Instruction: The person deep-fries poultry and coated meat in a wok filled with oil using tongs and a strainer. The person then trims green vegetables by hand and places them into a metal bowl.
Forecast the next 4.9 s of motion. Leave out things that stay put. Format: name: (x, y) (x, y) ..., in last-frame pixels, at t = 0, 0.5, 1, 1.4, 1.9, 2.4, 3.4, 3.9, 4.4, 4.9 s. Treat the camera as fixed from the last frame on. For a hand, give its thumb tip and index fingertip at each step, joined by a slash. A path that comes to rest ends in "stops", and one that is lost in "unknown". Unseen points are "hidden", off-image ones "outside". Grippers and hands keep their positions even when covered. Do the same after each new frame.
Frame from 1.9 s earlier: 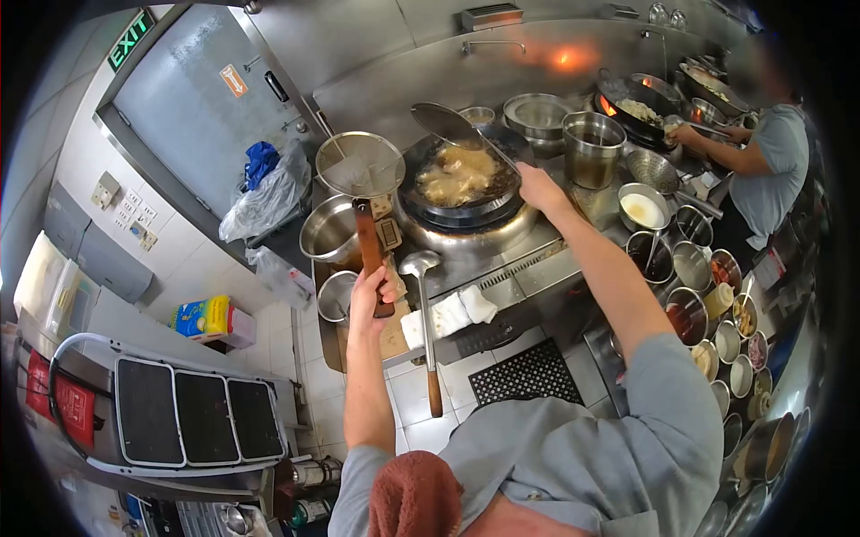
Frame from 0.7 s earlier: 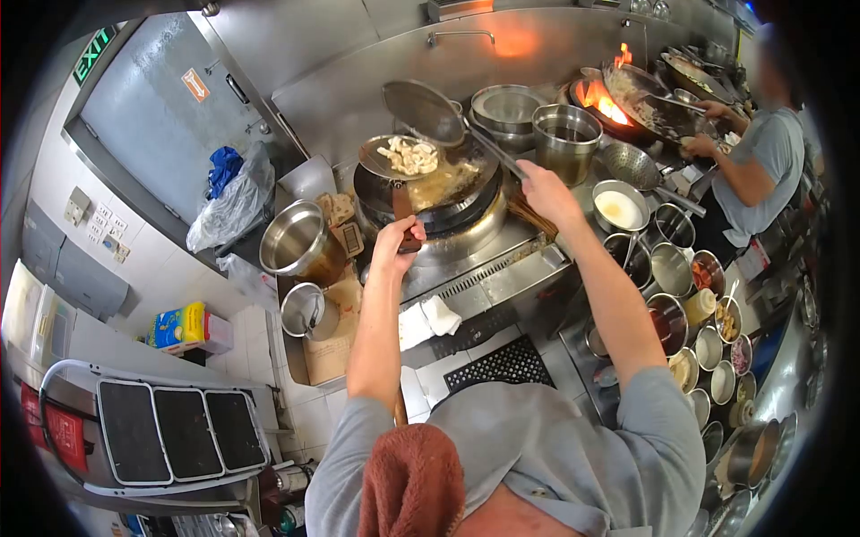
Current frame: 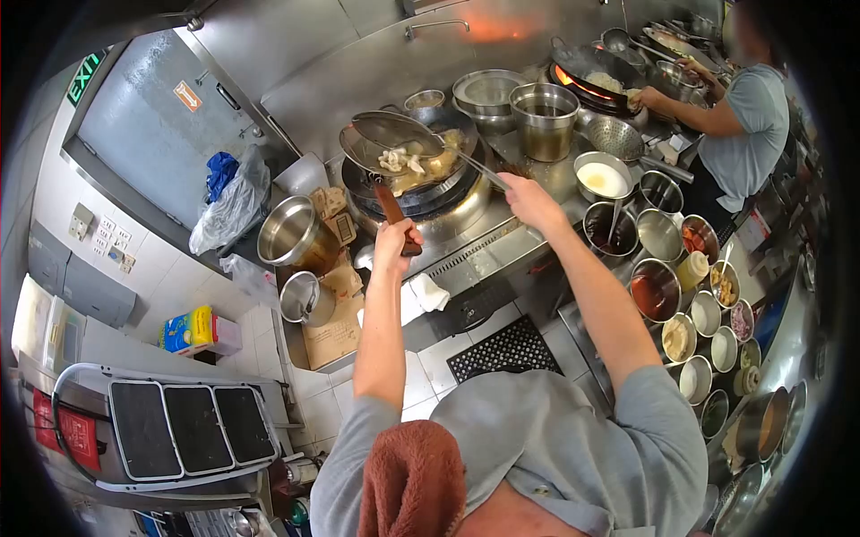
mesh strainer with wooden handle: (380, 175) (359, 165) (378, 166) (371, 162) (368, 182) (368, 179) (380, 181) (375, 180) stops
mesh skimmer with metal handle: (426, 142) (443, 118) (426, 130) (405, 103) (401, 144) (411, 144) (419, 134) (389, 135) (401, 137) (409, 139)
left hand: (410, 218)/(409, 223) (389, 215)/(384, 217) (398, 197)/(398, 201) (383, 197)/(386, 198) (394, 223)/(397, 225) (394, 223)/(392, 224) (396, 206)/(396, 209) (387, 198)/(383, 201) (393, 217)/(387, 222) (393, 219)/(394, 219)
right hand: (513, 197)/(501, 175) (517, 175)/(506, 154) (477, 173)/(475, 170) (495, 170)/(485, 151) (502, 206)/(487, 187) (495, 200)/(484, 178) (472, 195)/(468, 185) (474, 197)/(466, 179) (487, 205)/(477, 187) (491, 195)/(481, 175)

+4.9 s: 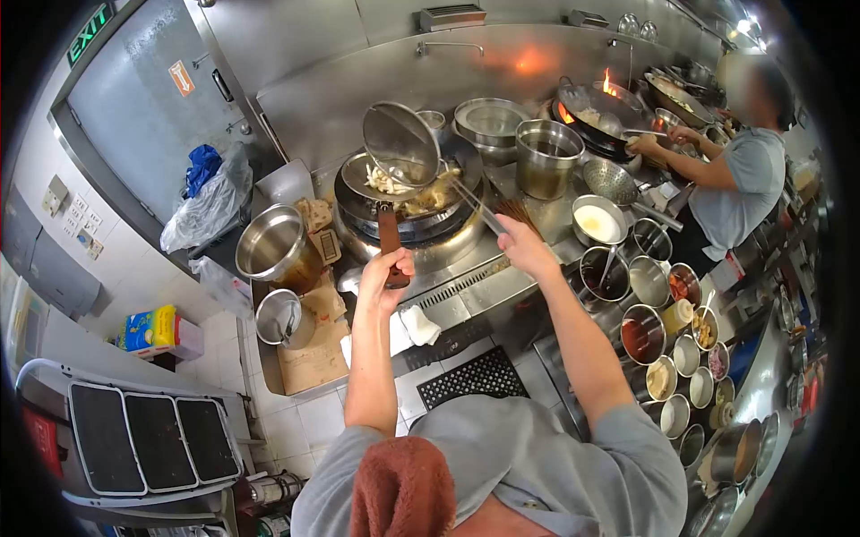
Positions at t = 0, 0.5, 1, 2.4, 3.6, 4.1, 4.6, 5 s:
mesh strainer with wooden handle: (384, 200) (380, 211) (375, 201) (368, 184) (369, 198) (371, 200) (356, 185) (368, 204)
mesh skimmer with metal handle: (427, 165) (417, 163) (440, 154) (440, 149) (421, 159) (424, 164) (450, 150) (449, 160)
left hand: (401, 251)/(402, 251) (409, 263)/(405, 264) (399, 257)/(395, 256) (396, 234)/(398, 237) (399, 257)/(393, 255) (393, 264)/(388, 261) (375, 254)/(370, 249) (394, 254)/(393, 253)
right hand: (506, 236)/(497, 214) (490, 229)/(483, 208) (539, 246)/(529, 219) (480, 205)/(478, 194) (534, 237)/(516, 207) (508, 224)/(498, 204) (523, 222)/(515, 200) (494, 222)/(488, 212)

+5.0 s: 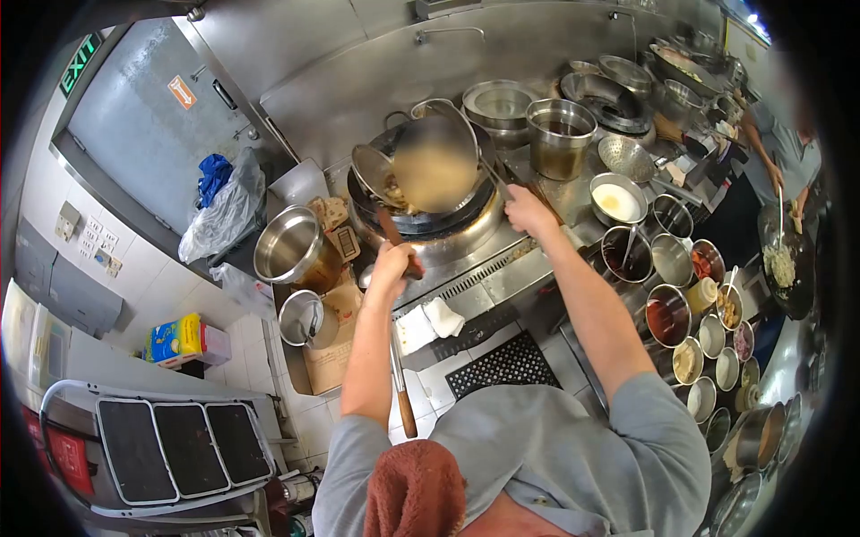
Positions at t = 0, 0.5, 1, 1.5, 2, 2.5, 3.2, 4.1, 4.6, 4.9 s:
mesh strainer with wooden handle: (380, 200) (399, 196) (401, 198) (398, 195) (400, 197) (400, 196) (382, 177) (401, 168) (396, 173) (385, 169)
mesh skimmer with metal handle: (460, 148) (428, 142) (428, 151) (445, 142) (433, 129) (435, 155) (469, 149) (483, 117) (462, 137) (453, 134)
left hand: (411, 248)/(410, 247) (406, 228)/(409, 228) (413, 244)/(418, 241) (417, 245)/(414, 244) (419, 255)/(417, 254) (422, 254)/(419, 252) (412, 248)/(404, 244) (402, 234)/(393, 221) (378, 259)/(373, 236) (380, 240)/(373, 225)
right hand: (511, 207)/(504, 197) (513, 210)/(505, 188) (505, 214)/(497, 188) (545, 221)/(532, 192) (513, 213)/(502, 186) (523, 226)/(507, 202) (554, 228)/(542, 198) (517, 188)/(517, 173) (520, 204)/(511, 180) (509, 203)/(503, 180)

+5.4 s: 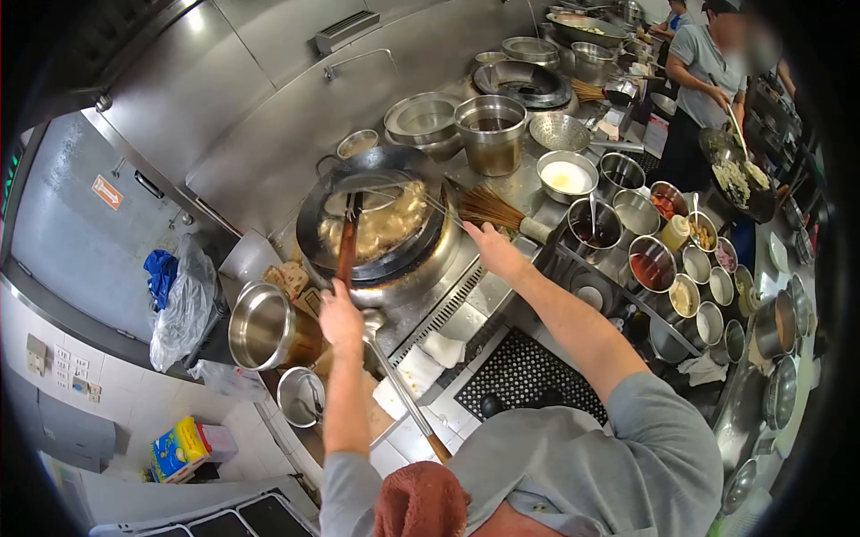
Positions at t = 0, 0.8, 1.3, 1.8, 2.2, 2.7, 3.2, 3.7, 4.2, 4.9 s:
mesh strainer with wooden handle: (351, 222) (386, 265) hidden hidden hidden hidden hidden hidden hidden hidden
mesh skimmer with metal handle: (404, 191) (457, 237) hidden hidden hidden hidden hidden hidden hidden hidden
left hand: (343, 303)/(337, 284) (369, 324)/(359, 312) (439, 318)/(421, 292) (672, 423)/(677, 411) (692, 431)/(699, 429) (690, 487)/(690, 490) (721, 494)/(729, 497) (708, 491)/(709, 493) (711, 496)/(715, 498) (695, 512)/(697, 510)
right hand: (487, 250)/(470, 224) (491, 278)/(475, 249) (634, 401)/(635, 390) (685, 443)/(691, 430) outside outside outside outside unknown

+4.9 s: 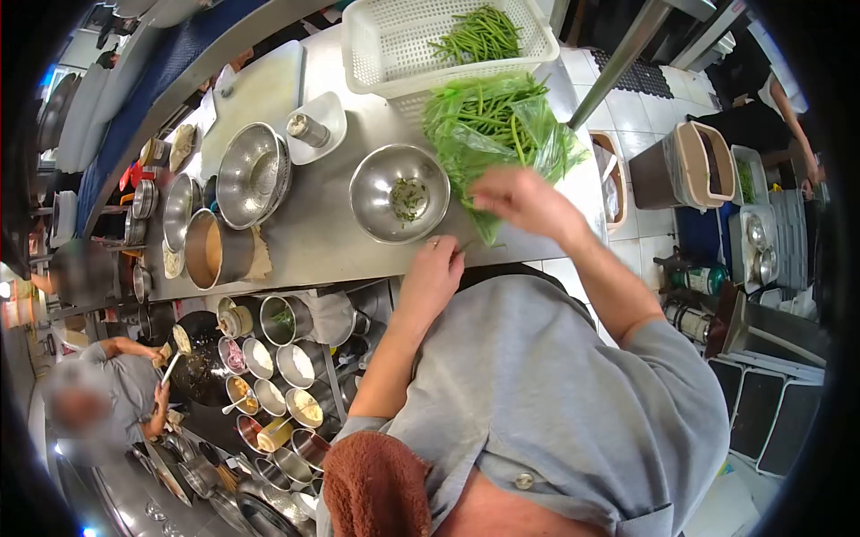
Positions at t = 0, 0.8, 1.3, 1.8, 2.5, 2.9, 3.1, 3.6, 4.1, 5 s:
green bean: hidden (408, 213) (377, 232) (373, 232) (352, 258) hidden hidden hidden hidden hidden
green bean: hidden hidden hidden hidden hidden (498, 88) (503, 80) (389, 213) (371, 237) (385, 248)
left hand: (461, 256)/(456, 251) (400, 244)/(402, 239) (368, 241)/(369, 233) (361, 240)/(361, 232) (360, 262)/(361, 250) (375, 256)/(379, 255) (385, 251)/(387, 244) (359, 223)/(374, 212) (333, 246)/(341, 244) (390, 247)/(387, 240)
right hand: (481, 203)/(474, 191) (417, 205)/(414, 203) (409, 224)/(402, 222) (409, 229)/(400, 224) (474, 120)/(458, 102) (490, 92)/(489, 85) (492, 72)/(492, 55) (427, 208)/(422, 203) (414, 218)/(413, 222) (393, 237)/(387, 227)

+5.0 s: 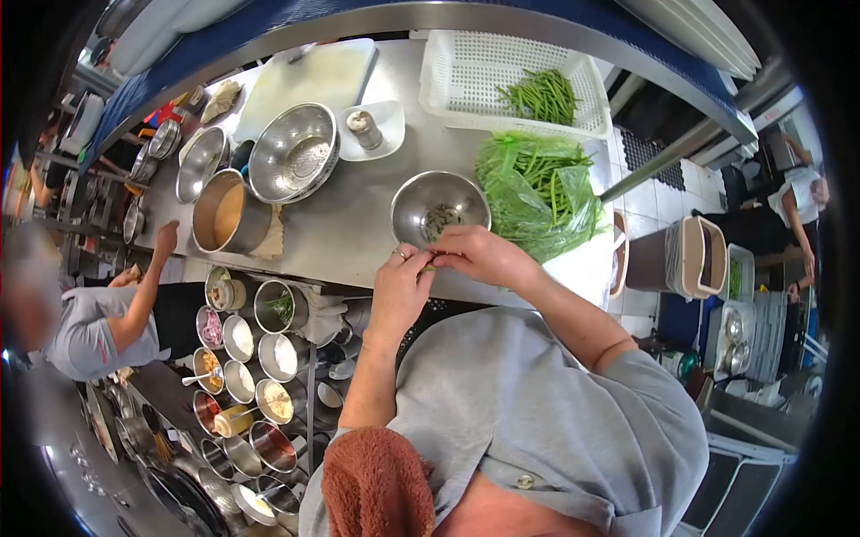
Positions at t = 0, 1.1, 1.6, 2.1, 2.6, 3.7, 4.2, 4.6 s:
green bean: (429, 264) (399, 265) (411, 285) (422, 277) hidden hidden hidden hidden
green bean: hidden hidden hidden (573, 183) (442, 251) (440, 265) (429, 244) (427, 254)
left hand: (433, 264)/(431, 257) (410, 258)/(410, 262) (426, 277)/(416, 286) (441, 263)/(448, 261) (423, 246)/(435, 246) (432, 278)/(432, 265) (414, 267)/(416, 254) (415, 273)/(416, 261)
right hand: (441, 256)/(438, 245) (520, 291)/(523, 284) (523, 206)/(515, 196) (577, 193)/(579, 181) (469, 249)/(469, 249) (464, 263)/(464, 261) (444, 234)/(439, 251) (444, 247)/(443, 259)

